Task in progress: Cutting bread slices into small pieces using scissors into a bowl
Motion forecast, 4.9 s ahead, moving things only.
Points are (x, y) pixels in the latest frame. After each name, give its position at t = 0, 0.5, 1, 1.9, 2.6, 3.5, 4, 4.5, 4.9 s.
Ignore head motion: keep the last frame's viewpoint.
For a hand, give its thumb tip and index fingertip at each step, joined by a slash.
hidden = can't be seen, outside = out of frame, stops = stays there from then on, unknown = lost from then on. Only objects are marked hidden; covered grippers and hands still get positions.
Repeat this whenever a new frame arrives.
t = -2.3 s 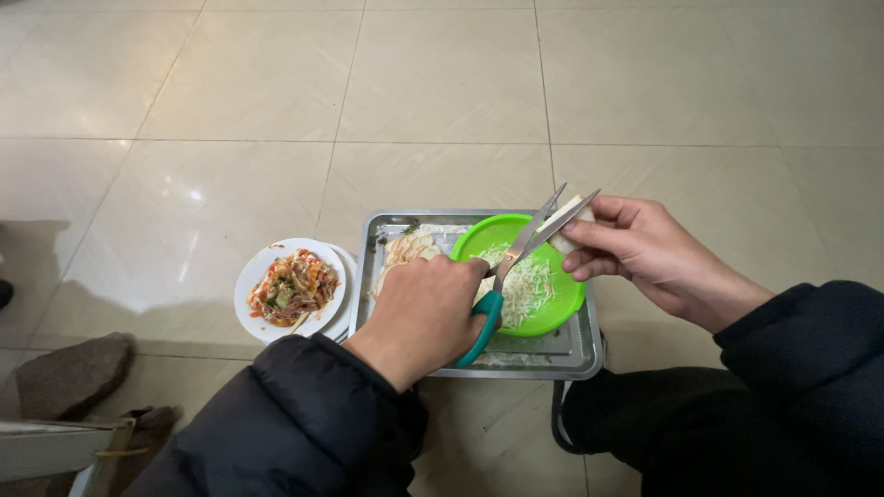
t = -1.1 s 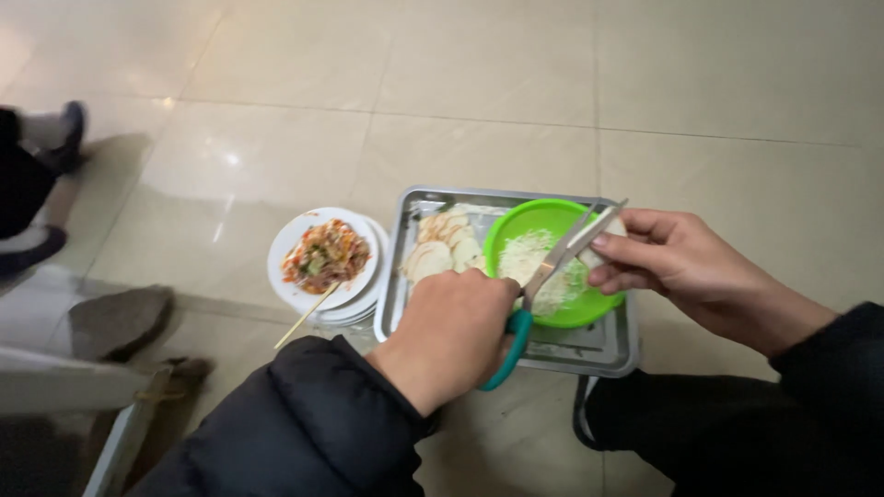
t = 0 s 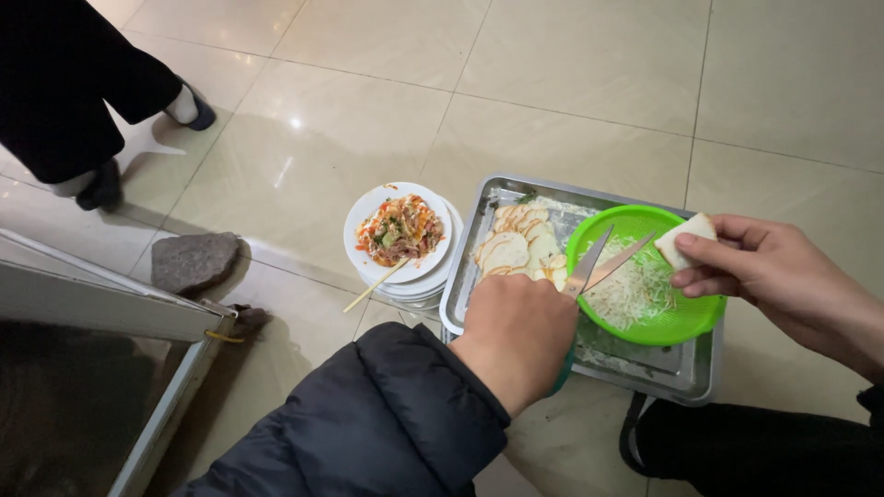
teal-handled scissors: (572, 290) (608, 260) (615, 268) (616, 276) (614, 275) (608, 266) (612, 273) stops
white bread piece: (685, 242) (709, 211) (699, 227) stops
left hand: (547, 327)/(540, 329) (584, 286)/(571, 285) (574, 310)/(563, 282) (574, 308)/(585, 280) (578, 312)/(590, 290) (572, 305)/(572, 287) (573, 311)/(577, 277) (571, 310)/(576, 281) (566, 309)/(575, 298)
right hand: (692, 245)/(677, 244) (715, 222)/(695, 220) (694, 227)/(684, 224) stops

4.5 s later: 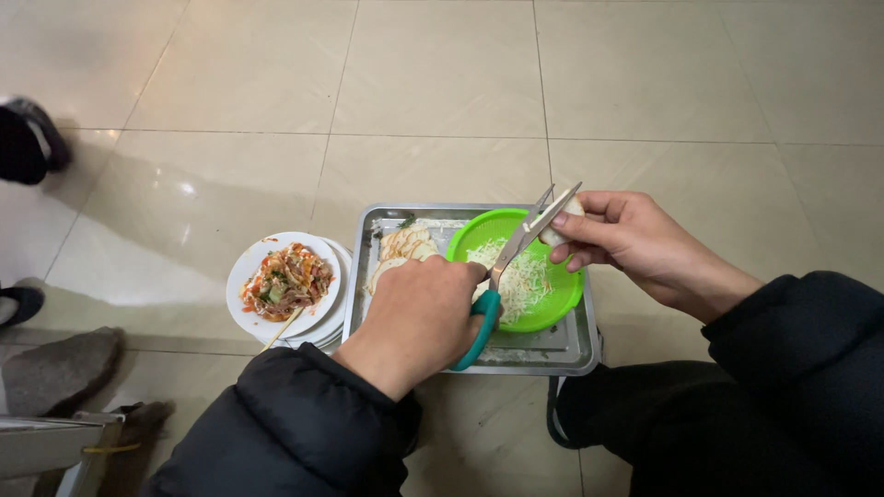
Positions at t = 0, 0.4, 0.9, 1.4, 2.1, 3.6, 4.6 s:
left hand: (466, 312)/(471, 284) (462, 312)/(472, 300) (473, 313)/(472, 303) (467, 315)/(478, 305) (463, 314)/(470, 297) (467, 312)/(472, 311) (462, 311)/(468, 298)

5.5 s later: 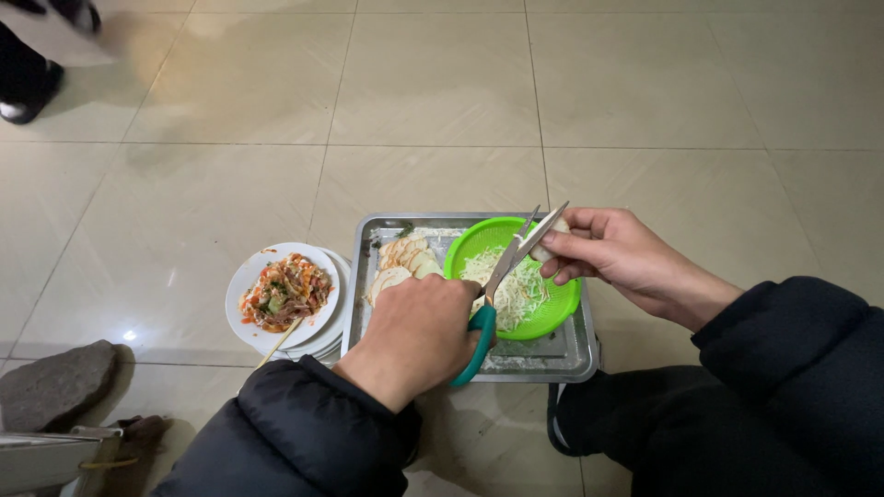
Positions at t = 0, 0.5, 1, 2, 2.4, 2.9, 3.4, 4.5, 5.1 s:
left hand: (463, 329)/(468, 303) (463, 326)/(468, 308) (467, 324)/(465, 321) (463, 327)/(468, 327) (456, 324)/(456, 307) (461, 328)/(463, 307) stops
right hand: (548, 237)/(545, 240) (549, 238)/(544, 240) (548, 241)/(543, 247) (551, 234)/(547, 244) (556, 225)/(552, 234) (555, 227)/(549, 235) (554, 227)/(550, 235) (562, 219)/(558, 223) (553, 223)/(550, 229)

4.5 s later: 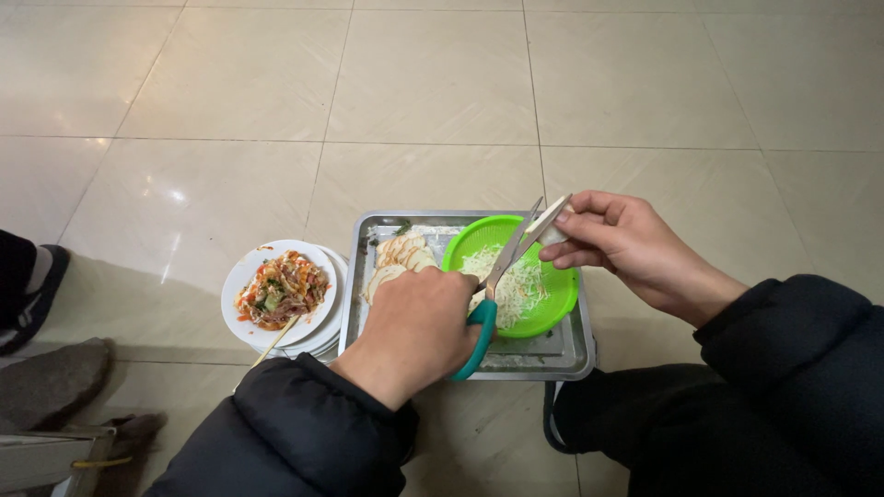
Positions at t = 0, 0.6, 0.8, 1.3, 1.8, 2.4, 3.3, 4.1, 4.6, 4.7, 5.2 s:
left hand: (464, 323)/(462, 303) (460, 321)/(461, 309) (459, 318)/(462, 309) (462, 322)/(463, 325) (455, 315)/(463, 292) (461, 319)/(470, 295) (463, 323)/(470, 307) (463, 318)/(469, 292) (460, 317)/(464, 306) (459, 317)/(461, 309) (461, 320)/(465, 315)

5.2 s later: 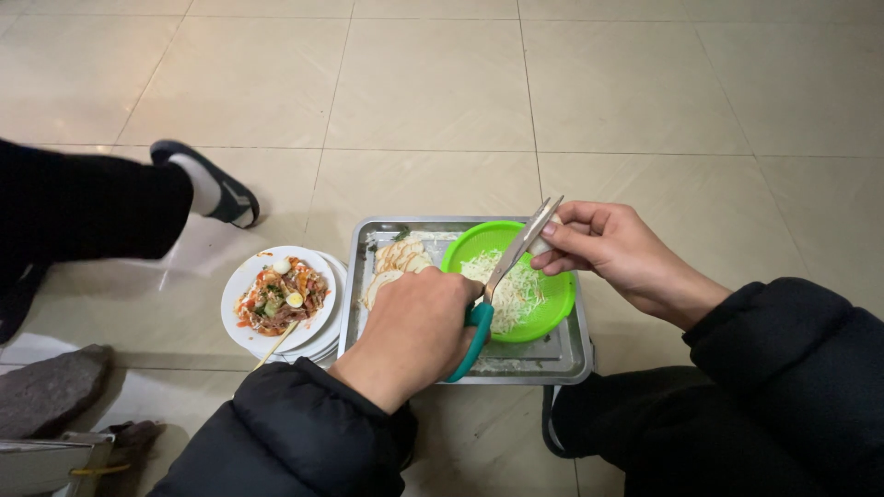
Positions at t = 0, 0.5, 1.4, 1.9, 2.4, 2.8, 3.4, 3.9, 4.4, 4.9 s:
left hand: (459, 324)/(463, 318) (458, 319)/(465, 308) (456, 325)/(461, 302) (457, 322)/(464, 308) (456, 321)/(462, 315) (458, 323)/(464, 312) (454, 319)/(461, 311) (454, 321)/(462, 296) (455, 324)/(460, 302) (455, 320)/(464, 312)

